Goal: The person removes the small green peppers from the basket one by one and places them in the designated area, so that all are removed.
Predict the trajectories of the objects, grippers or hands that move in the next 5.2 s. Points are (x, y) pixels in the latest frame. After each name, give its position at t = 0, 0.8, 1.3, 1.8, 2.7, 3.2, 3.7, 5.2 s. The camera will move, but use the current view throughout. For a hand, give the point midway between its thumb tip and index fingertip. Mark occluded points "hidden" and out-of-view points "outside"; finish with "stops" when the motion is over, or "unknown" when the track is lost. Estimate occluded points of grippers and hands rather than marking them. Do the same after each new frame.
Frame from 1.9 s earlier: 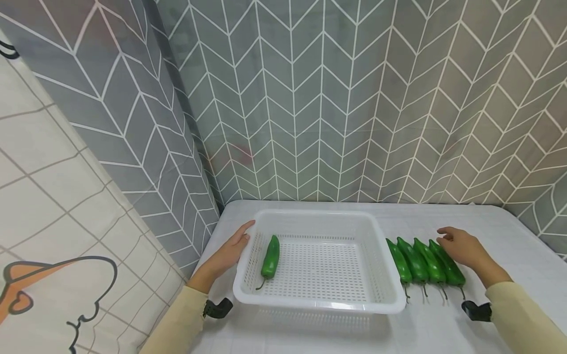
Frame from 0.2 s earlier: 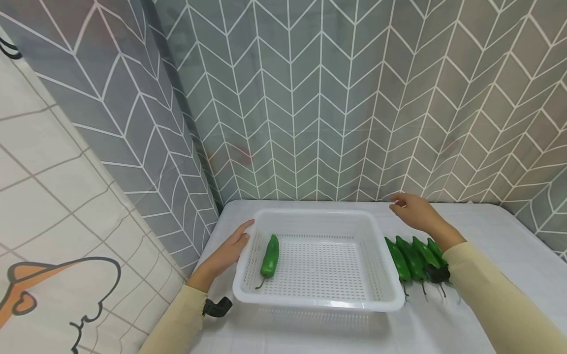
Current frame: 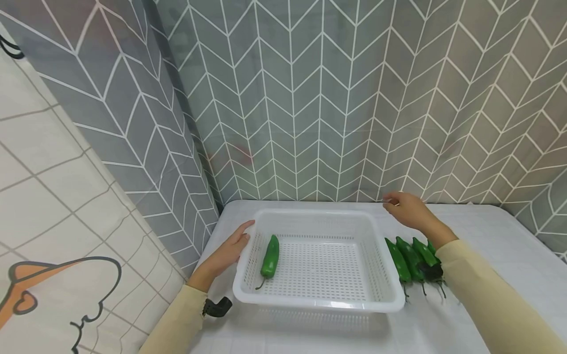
right hand: (384, 202) (358, 196) (337, 202) (322, 212) (298, 228) (288, 236) (278, 243) (271, 246)

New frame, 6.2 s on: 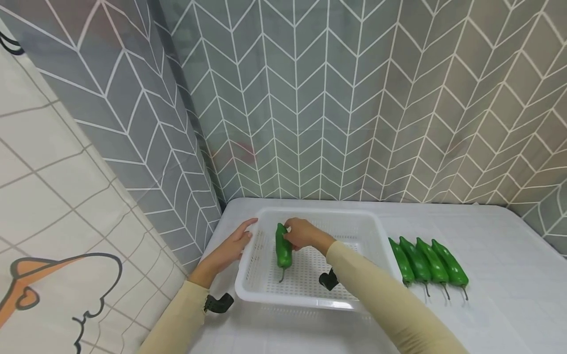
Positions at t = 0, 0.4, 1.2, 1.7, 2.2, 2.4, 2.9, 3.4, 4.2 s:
green pepper: (283, 246) (292, 241) (312, 233) (327, 230) (340, 227) (345, 226) (361, 223) (374, 225) (394, 228)
right hand: (282, 235) (291, 229) (311, 220) (326, 216) (339, 214) (345, 213) (361, 209) (375, 210) (395, 214)

